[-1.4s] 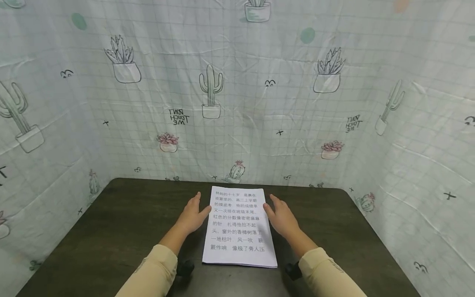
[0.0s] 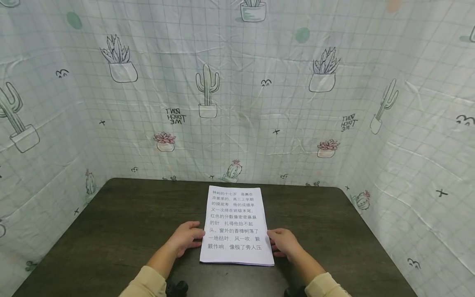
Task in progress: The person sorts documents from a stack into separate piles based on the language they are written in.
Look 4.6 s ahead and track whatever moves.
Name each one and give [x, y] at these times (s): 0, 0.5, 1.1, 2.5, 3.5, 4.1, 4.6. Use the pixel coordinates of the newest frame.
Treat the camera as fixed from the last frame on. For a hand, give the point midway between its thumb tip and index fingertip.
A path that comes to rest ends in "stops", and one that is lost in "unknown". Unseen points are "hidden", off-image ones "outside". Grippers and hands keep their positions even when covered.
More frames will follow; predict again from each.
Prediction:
white sheet with large Chinese text: [236, 222] [235, 222] [235, 221] [243, 195] [282, 197] [303, 204] [308, 214]
left hand: [211, 227] [214, 231] [213, 231] [221, 213] [259, 213] [279, 219] [289, 226]
right hand: [277, 232] [274, 236] [273, 236] [283, 215] [322, 220] [345, 228] [354, 234]

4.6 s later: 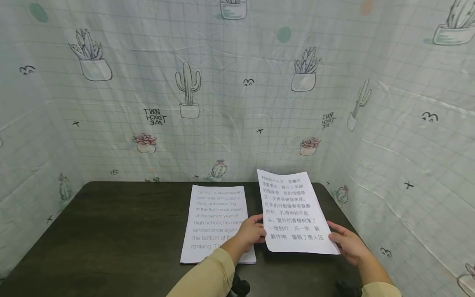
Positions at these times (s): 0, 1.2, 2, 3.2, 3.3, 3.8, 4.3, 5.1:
white sheet with large Chinese text: [292, 210] [292, 222] stops
left hand: [273, 224] [275, 231] [275, 229] [227, 210] [223, 210] [200, 209] [193, 215] [193, 227]
right hand: [335, 228] [336, 235] [339, 232] [302, 213] [296, 213] [271, 212] [259, 216] [258, 225]

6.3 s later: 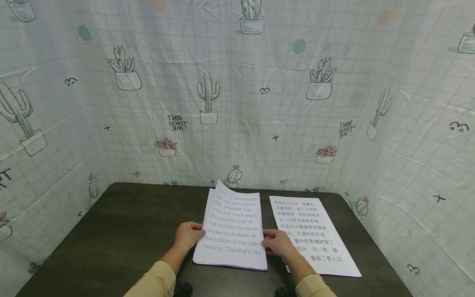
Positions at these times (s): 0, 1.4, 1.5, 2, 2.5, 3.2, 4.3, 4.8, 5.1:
white sheet with English text: [233, 225] [230, 207] [227, 206] [209, 202] [192, 203] [173, 207] [159, 216] [158, 219] [158, 220]
left hand: [212, 228] [208, 218] [205, 217] [187, 214] [170, 214] [151, 217] [137, 221] [134, 224] [134, 225]
right hand: [271, 236] [268, 222] [265, 220] [248, 215] [231, 215] [212, 217] [197, 224] [195, 227] [194, 227]

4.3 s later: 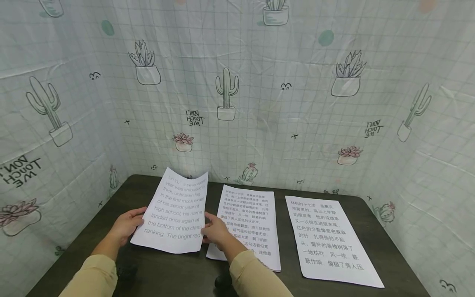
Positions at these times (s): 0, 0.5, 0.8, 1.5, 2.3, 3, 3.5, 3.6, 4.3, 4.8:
left hand: [154, 214] [152, 216] [151, 217] [148, 214] [176, 209] [212, 215] [225, 215] [226, 216] [222, 220] [223, 225]
right hand: [211, 221] [209, 223] [208, 224] [208, 222] [222, 216] [246, 219] [263, 221] [266, 221] [287, 225] [287, 231]

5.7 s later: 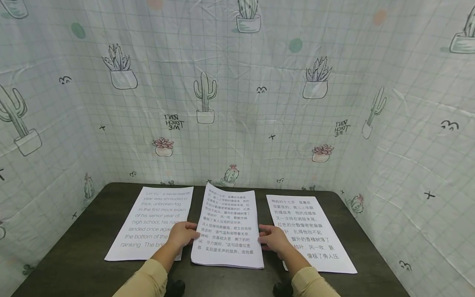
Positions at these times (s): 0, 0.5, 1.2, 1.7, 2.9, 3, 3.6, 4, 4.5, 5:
white sheet with small dense Chinese text: [229, 224] [229, 222] [228, 216] [233, 208] [269, 207] [272, 207] [290, 211] [299, 217] [303, 224] [303, 230]
left hand: [207, 230] [206, 228] [209, 225] [211, 219] [247, 220] [250, 220] [268, 223] [278, 228] [284, 234] [284, 238]
right hand: [267, 232] [266, 232] [267, 226] [271, 221] [309, 222] [312, 222] [330, 227] [341, 232] [346, 237] [345, 240]

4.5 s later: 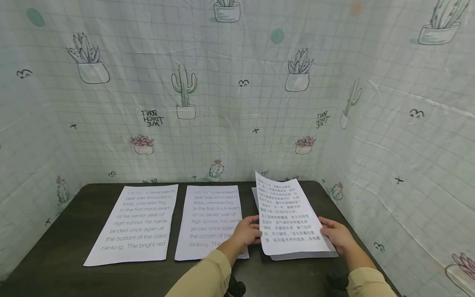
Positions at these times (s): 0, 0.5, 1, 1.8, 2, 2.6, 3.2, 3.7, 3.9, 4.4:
left hand: [269, 225] [270, 229] [270, 228] [257, 218] [249, 216] [225, 210] [200, 208] [191, 209] [188, 210] [188, 216]
right hand: [327, 223] [327, 226] [328, 226] [322, 220] [316, 217] [294, 212] [270, 208] [258, 208] [256, 210] [254, 213]

